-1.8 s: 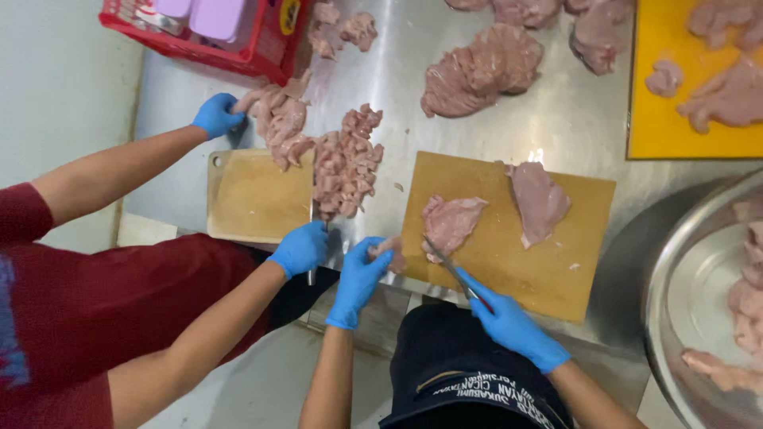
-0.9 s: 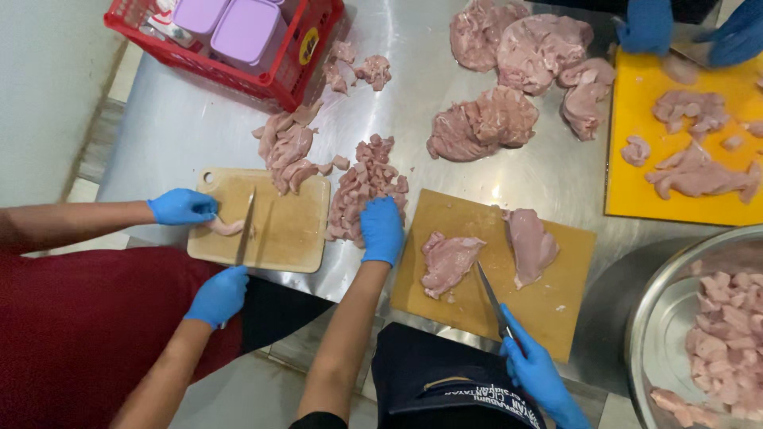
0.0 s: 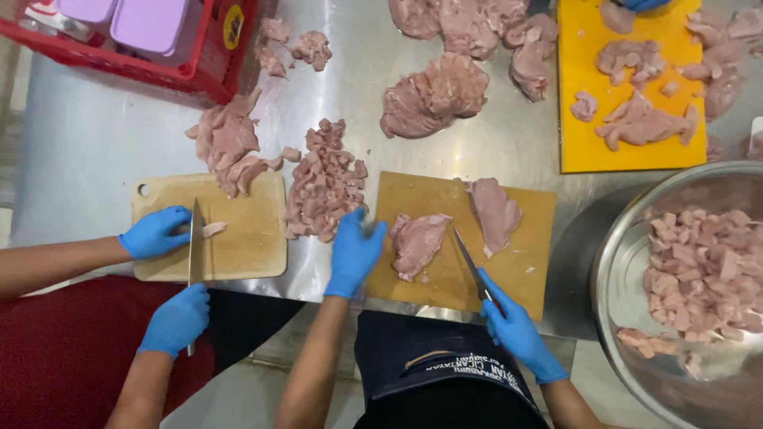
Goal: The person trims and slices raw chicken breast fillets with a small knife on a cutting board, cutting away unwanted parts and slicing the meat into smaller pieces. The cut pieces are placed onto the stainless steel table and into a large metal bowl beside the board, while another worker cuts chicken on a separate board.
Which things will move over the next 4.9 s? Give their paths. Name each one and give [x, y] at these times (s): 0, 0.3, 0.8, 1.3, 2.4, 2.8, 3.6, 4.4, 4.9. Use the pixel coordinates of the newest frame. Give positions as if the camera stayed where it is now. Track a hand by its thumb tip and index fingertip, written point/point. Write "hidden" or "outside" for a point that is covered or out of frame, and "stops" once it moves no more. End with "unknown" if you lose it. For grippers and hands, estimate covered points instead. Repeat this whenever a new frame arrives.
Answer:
small red-handled knife: [477, 278] [479, 283] [502, 284] [476, 280] [461, 266] [474, 248] [491, 241] [493, 268] [483, 260]
raw chicken breast fillet: [417, 243] [430, 241] [466, 194] [445, 236] [456, 235] [457, 235] [458, 235] [455, 241] [442, 237]
small fatty chicken trimming: hidden hidden hidden [411, 251] [436, 255] [426, 251] [327, 112] hidden hidden
left hand: [382, 224]/[361, 210] [423, 235]/[411, 227] [433, 227]/[443, 215] [397, 260]/[397, 252] [427, 264]/[436, 252] [416, 261]/[427, 250] [316, 114]/[318, 103] [456, 230]/[444, 210] [441, 207]/[431, 200]
right hand: [485, 306]/[483, 274] [486, 313]/[485, 281] [504, 315]/[508, 283] [482, 311]/[484, 276] [481, 301]/[461, 265] [501, 275]/[474, 246] [498, 272]/[500, 243] [492, 300]/[499, 272] [484, 289]/[490, 262]

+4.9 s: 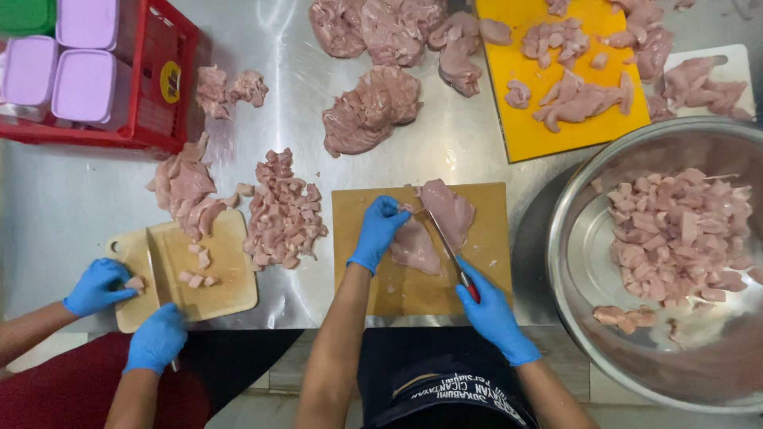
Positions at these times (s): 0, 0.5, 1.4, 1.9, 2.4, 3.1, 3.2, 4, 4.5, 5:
small red-handled knife: [454, 259] [443, 248] [431, 248] [424, 237] [444, 224] [447, 258] [436, 251] [461, 251] [444, 254] [420, 252]
tiny chicken trimming: [407, 210] hidden hidden hidden [389, 211] [394, 206] [391, 212] hidden hidden hidden
left hand: [410, 212]/[400, 206] [401, 215]/[399, 210] [399, 212]/[394, 213] [396, 227]/[398, 222] [382, 220]/[383, 215] [392, 218]/[388, 210] [389, 220]/[383, 212] [236, 139]/[216, 131] [409, 224]/[399, 208] [396, 224]/[387, 214]
right hand: [459, 288]/[461, 259] [463, 282]/[457, 252] [445, 275]/[438, 250] [436, 260]/[423, 232] [455, 251]/[452, 226] [455, 281]/[454, 253] [443, 276]/[442, 247] [467, 279]/[469, 252] [451, 288]/[450, 251] [432, 290]/[428, 252]

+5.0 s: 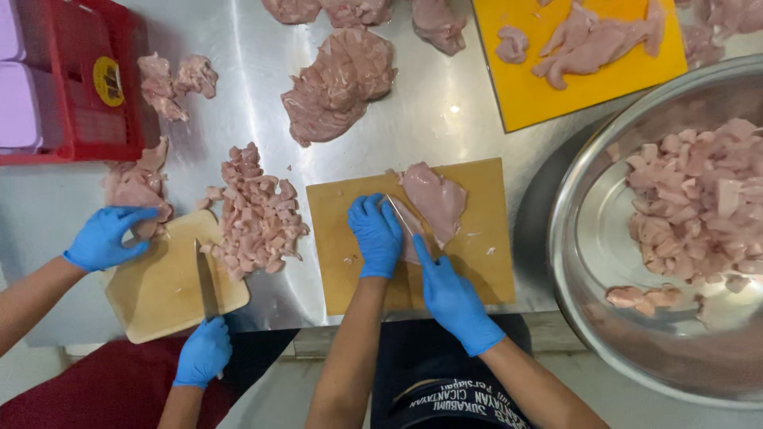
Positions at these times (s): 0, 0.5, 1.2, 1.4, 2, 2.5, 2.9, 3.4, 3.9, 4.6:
small red-handled knife: [414, 238] [414, 239] [416, 236] [414, 233] [428, 251] [474, 303] [443, 254] [464, 247] [419, 234] [411, 236]
left hand: [388, 206]/[377, 196] [388, 212]/[379, 210] [397, 212]/[388, 212] [395, 212]/[387, 210] [393, 210]/[384, 207] [390, 206]/[382, 203] [401, 208]/[393, 198] [402, 209]/[393, 198] [387, 209]/[381, 201] [391, 207]/[384, 201]
right hand: [430, 277]/[422, 239] [428, 276]/[420, 237] [429, 272]/[422, 232] [431, 271]/[419, 232] [445, 294]/[433, 252] [504, 352]/[484, 310] [455, 295]/[449, 258] [477, 286]/[470, 248] [433, 275]/[426, 237] [426, 273]/[418, 236]

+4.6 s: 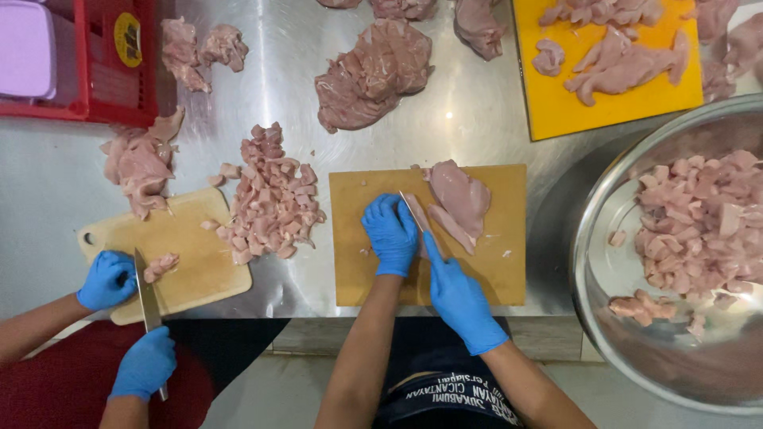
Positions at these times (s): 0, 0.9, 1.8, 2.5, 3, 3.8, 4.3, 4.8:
small red-handled knife: [423, 234] [412, 212] [429, 245] [467, 292] [461, 262] [480, 270] [468, 249] [469, 255]
long raw chicken strip: hidden hidden hidden [428, 227] [430, 222] [439, 215] [432, 211] [434, 218]
left hand: [404, 204]/[397, 197] [405, 208]/[397, 203] [406, 206]/[399, 202] [403, 202]/[396, 197] [406, 206]/[394, 189] [397, 191]/[387, 197] [431, 201]/[413, 197] [434, 205]/[413, 192]
right hand: [434, 272]/[431, 234] [423, 256]/[418, 217] [442, 285]/[431, 243] [487, 333]/[475, 296] [468, 302]/[467, 266] [493, 313]/[488, 275] [474, 288]/[476, 251] [474, 290]/[478, 254]

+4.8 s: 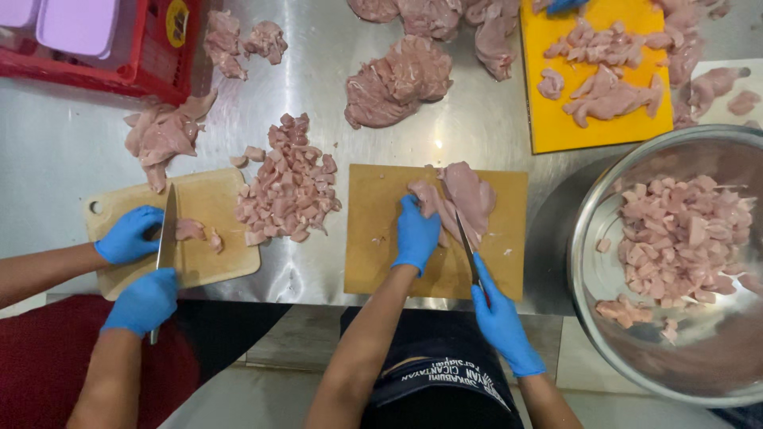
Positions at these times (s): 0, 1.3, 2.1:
small red-handled knife: [470, 256] [446, 266] [429, 255]
raw chicken breast fillet: [429, 222] [411, 237] [402, 244]
left hand: [436, 211]/[417, 198] [411, 202]/[391, 194] [406, 240]/[401, 232]
right hand: [473, 289]/[478, 255] [456, 304]/[453, 268] [444, 290]/[434, 255]

